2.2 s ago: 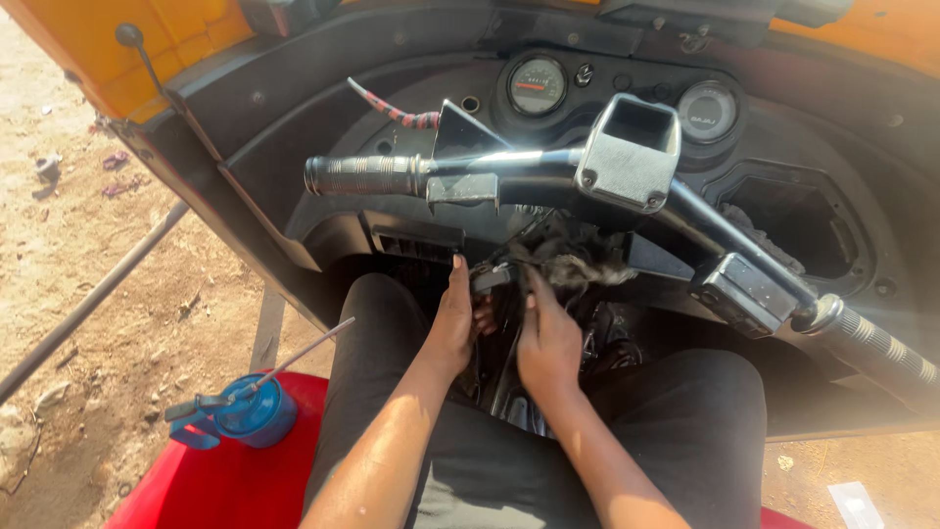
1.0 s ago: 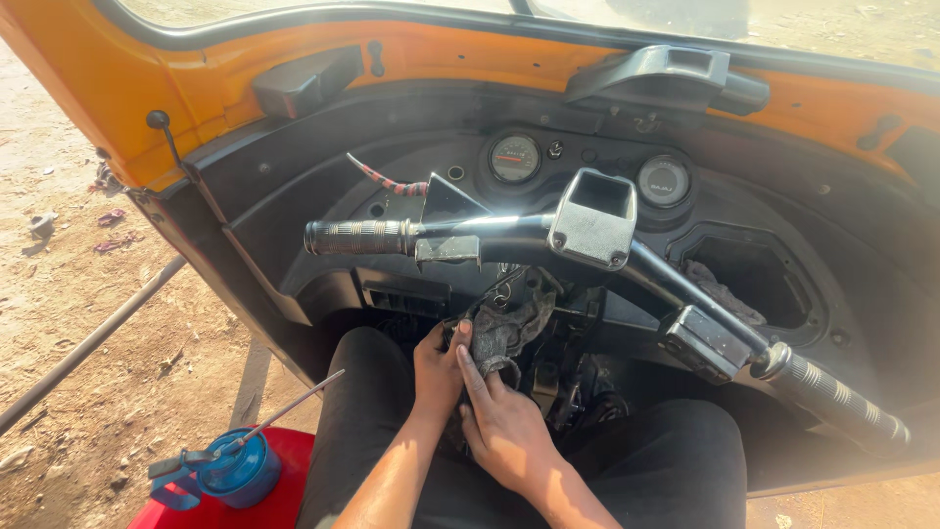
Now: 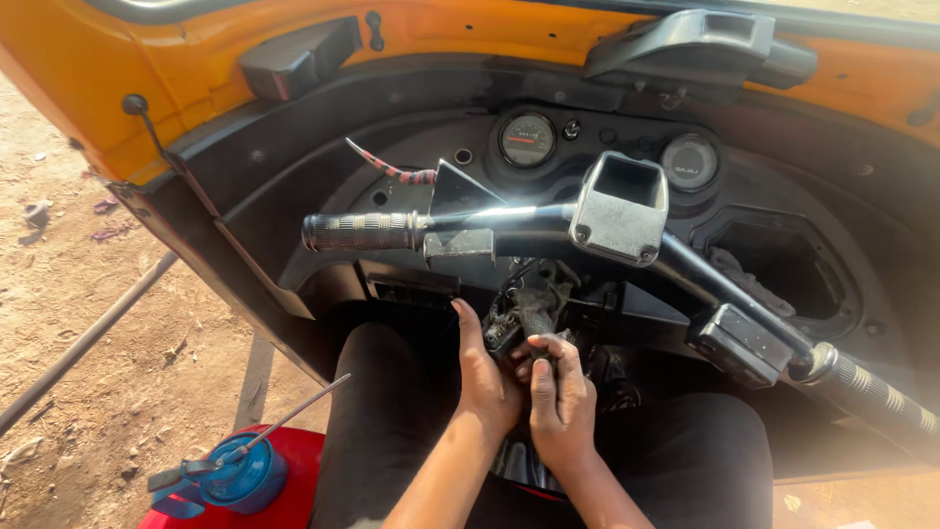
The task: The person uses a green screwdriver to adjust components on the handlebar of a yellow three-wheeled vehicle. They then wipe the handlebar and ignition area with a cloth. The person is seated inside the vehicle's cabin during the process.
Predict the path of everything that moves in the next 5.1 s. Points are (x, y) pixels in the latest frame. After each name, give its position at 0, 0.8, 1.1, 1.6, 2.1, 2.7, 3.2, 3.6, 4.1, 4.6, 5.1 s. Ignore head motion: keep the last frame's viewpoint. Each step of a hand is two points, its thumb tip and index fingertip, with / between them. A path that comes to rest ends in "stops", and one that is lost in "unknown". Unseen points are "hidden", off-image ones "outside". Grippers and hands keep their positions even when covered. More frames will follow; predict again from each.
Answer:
grey cleaning cloth: (538, 316) (543, 325) (518, 377) (534, 335) (505, 339) (540, 351) (546, 336) (519, 335) (533, 357) (549, 338) (535, 332)
black wired switch housing: (502, 335) (508, 326) (510, 323) (487, 320) (482, 326) (488, 326) (493, 326) (493, 319) (511, 327) (494, 330) (486, 336)
left hand: (447, 304)/(520, 332) (477, 295)/(519, 301) (490, 300)/(511, 301) (419, 289)/(501, 280) (442, 297)/(507, 293) (515, 323)/(484, 279) (441, 296)/(472, 274) (465, 295)/(487, 281) (493, 308)/(507, 296) (441, 294)/(490, 279) (449, 295)/(502, 292)
right hand: (538, 362)/(530, 341) (534, 360)/(535, 338) (551, 377)/(535, 363) (531, 361)/(533, 335) (483, 377)/(489, 347) (561, 346)/(555, 328) (572, 345)/(567, 334) (507, 368)/(504, 354) (537, 341)/(526, 337) (571, 330)/(560, 310) (520, 362)/(503, 332)

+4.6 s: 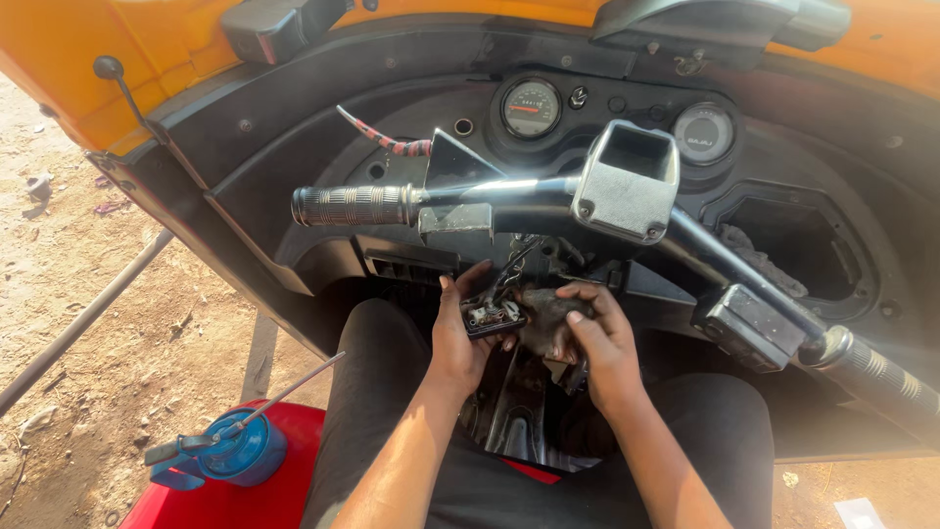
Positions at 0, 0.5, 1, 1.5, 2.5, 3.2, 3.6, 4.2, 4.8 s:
grey cleaning cloth: (549, 323) (535, 317) (513, 324) (543, 322) (517, 430) (512, 443) (531, 416) (416, 335) (418, 319)
black wired switch housing: (493, 314) (485, 320) (497, 314) (458, 290) hidden hidden (474, 340) hidden hidden
left hand: (439, 277)/(490, 262) (448, 278)/(502, 276) (470, 293)/(501, 297) (433, 283)/(472, 273) (524, 384)/(510, 303) (537, 409)/(525, 393) (459, 322)/(452, 311) (358, 185)/(352, 190) (350, 178)/(349, 183)
right hand: (573, 316)/(561, 295) (518, 348)/(502, 317) (540, 357)/(529, 354) (599, 324)/(596, 313) (539, 373)/(529, 359) (526, 494)/(533, 469) (553, 311)/(546, 312) (450, 281)/(445, 269) (456, 277)/(442, 262)

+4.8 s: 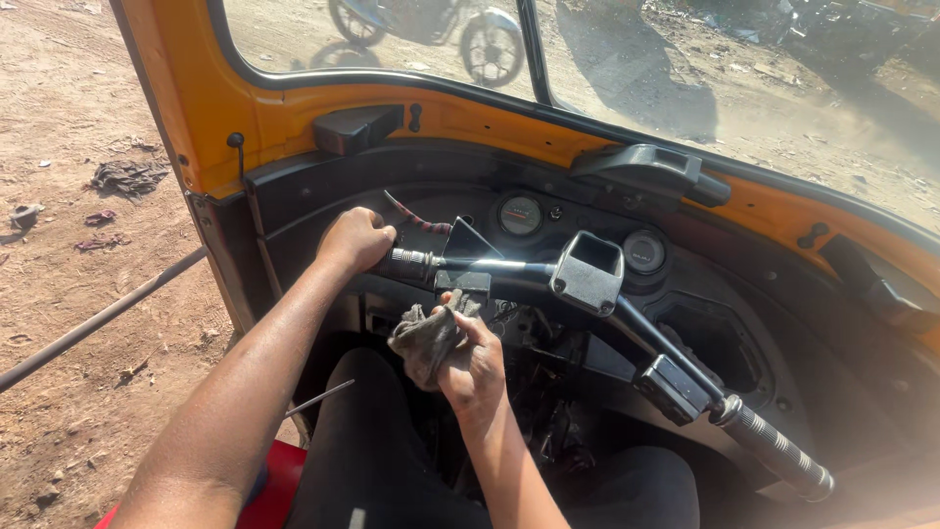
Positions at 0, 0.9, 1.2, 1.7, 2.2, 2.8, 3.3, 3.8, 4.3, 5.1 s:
grey cleaning cloth: (427, 339) (451, 353) (435, 285) (464, 344) (479, 344) (455, 327) (434, 329) (441, 309) (451, 343) (445, 347)
left hand: (389, 230)/(383, 234) (384, 229)/(381, 233) (385, 231)/(380, 240) (380, 231)/(375, 243) (378, 231)/(373, 241) (387, 238)/(382, 246) (393, 238)/(394, 251) (388, 234)/(387, 247) (382, 231)/(383, 242) (400, 218)/(394, 230)
right hand: (461, 311)/(452, 298) (474, 306)/(483, 303) (429, 314)/(438, 305) (477, 325)/(481, 313) (481, 341)/(487, 323) (456, 340)/(463, 321) (443, 330)/(448, 305) (446, 337)/(446, 323) (456, 332)/(457, 314) (457, 317)/(464, 306)

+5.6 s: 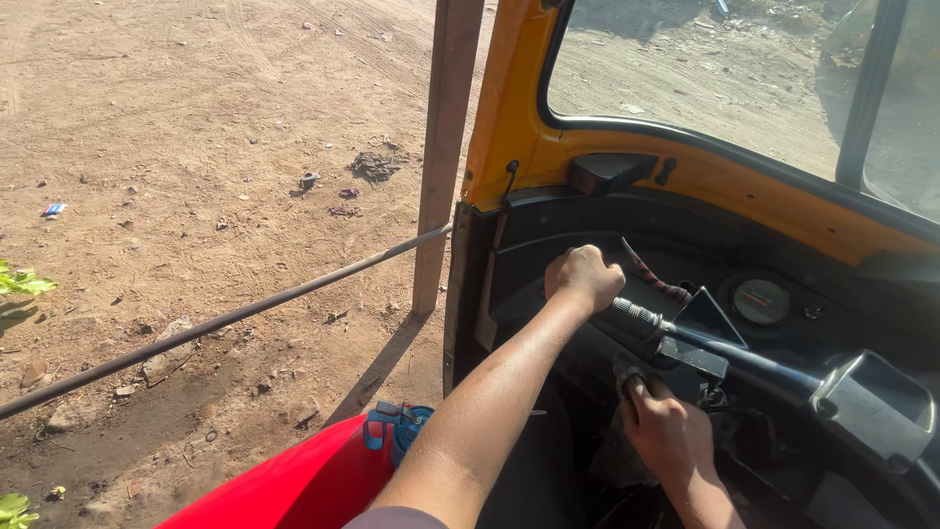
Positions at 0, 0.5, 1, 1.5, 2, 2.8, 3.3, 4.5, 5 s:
grey cleaning cloth: (620, 433) (645, 411) (645, 426) (636, 415) (610, 408) (648, 412) (654, 409) (634, 405) (627, 382)
left hand: (607, 272)/(602, 284) (605, 270)/(602, 281) (609, 269)/(603, 278) (599, 267)/(588, 277) stops
right hand: (626, 397)/(636, 382) (662, 378)/(677, 366) (686, 392)/(669, 381) (672, 390)/(654, 379) (643, 390)/(628, 374) (638, 414)/(662, 402) (646, 412)/(663, 400) (633, 418)/(667, 393) (614, 397)/(629, 380)

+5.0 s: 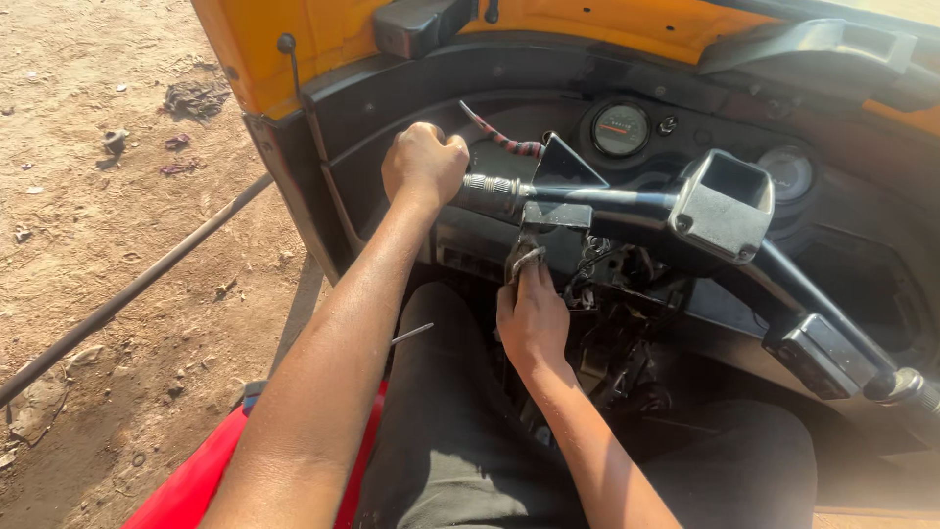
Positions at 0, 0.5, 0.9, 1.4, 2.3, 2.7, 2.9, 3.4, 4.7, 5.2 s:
grey cleaning cloth: (521, 262) (518, 266) (528, 269) (525, 293) (511, 282) (504, 296) (520, 331) hidden hidden hidden
black wired switch housing: (582, 297) (582, 297) (582, 297) (582, 297) (582, 297) (582, 297) (582, 297) (582, 297) (549, 290) (549, 289)
left hand: (448, 146)/(447, 164) (448, 145)/(448, 161) (449, 144)/(444, 151) (453, 148)/(451, 162) (447, 148)/(444, 163) (448, 146)/(446, 163) (448, 145)/(446, 167) (445, 145)/(440, 158) (531, 300)/(505, 266) (525, 265)/(523, 255)
right hand: (511, 282)/(523, 259) (513, 292)/(527, 263) (521, 287)/(532, 262) (534, 281)/(524, 258) (520, 278)/(511, 259) (509, 299)/(508, 290) (519, 323)/(517, 307) outside (549, 310)/(555, 272) (541, 289)/(540, 269)

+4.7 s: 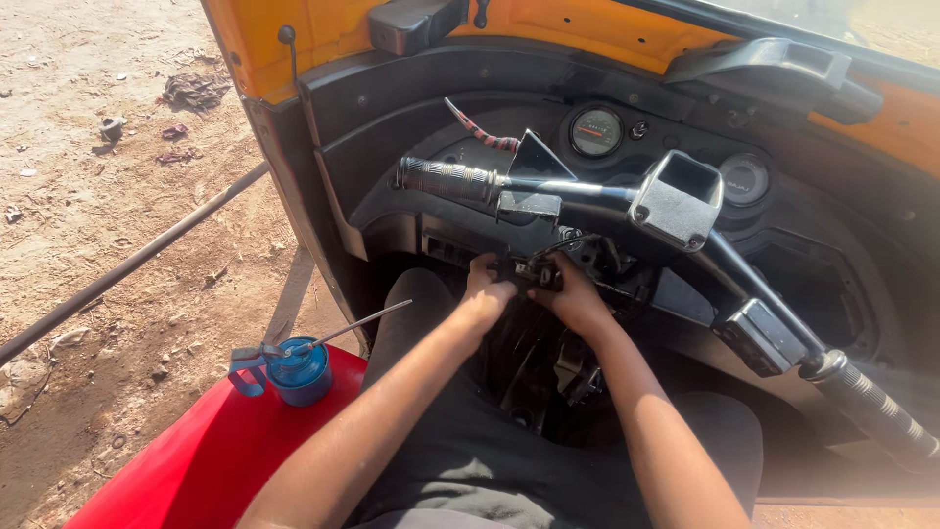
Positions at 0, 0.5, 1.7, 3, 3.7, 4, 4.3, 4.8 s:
black wired switch housing: (529, 273) (523, 265) (539, 221) (538, 198) (538, 198) (538, 198) (557, 205) (543, 186)
left hand: (513, 286)/(492, 254) (506, 247)/(506, 240) (509, 218)/(510, 232) (428, 233)/(476, 240) (453, 257)/(492, 270) (486, 245)/(529, 262) (512, 255)/(529, 242) (514, 221)/(519, 238)
right hand: (530, 295)/(538, 260) (520, 271)/(522, 255) (551, 231)/(529, 254) (445, 280)/(459, 280) (379, 365)/(337, 350) (499, 330)/(500, 320) (526, 367)/(527, 366) (512, 354)/(509, 349)

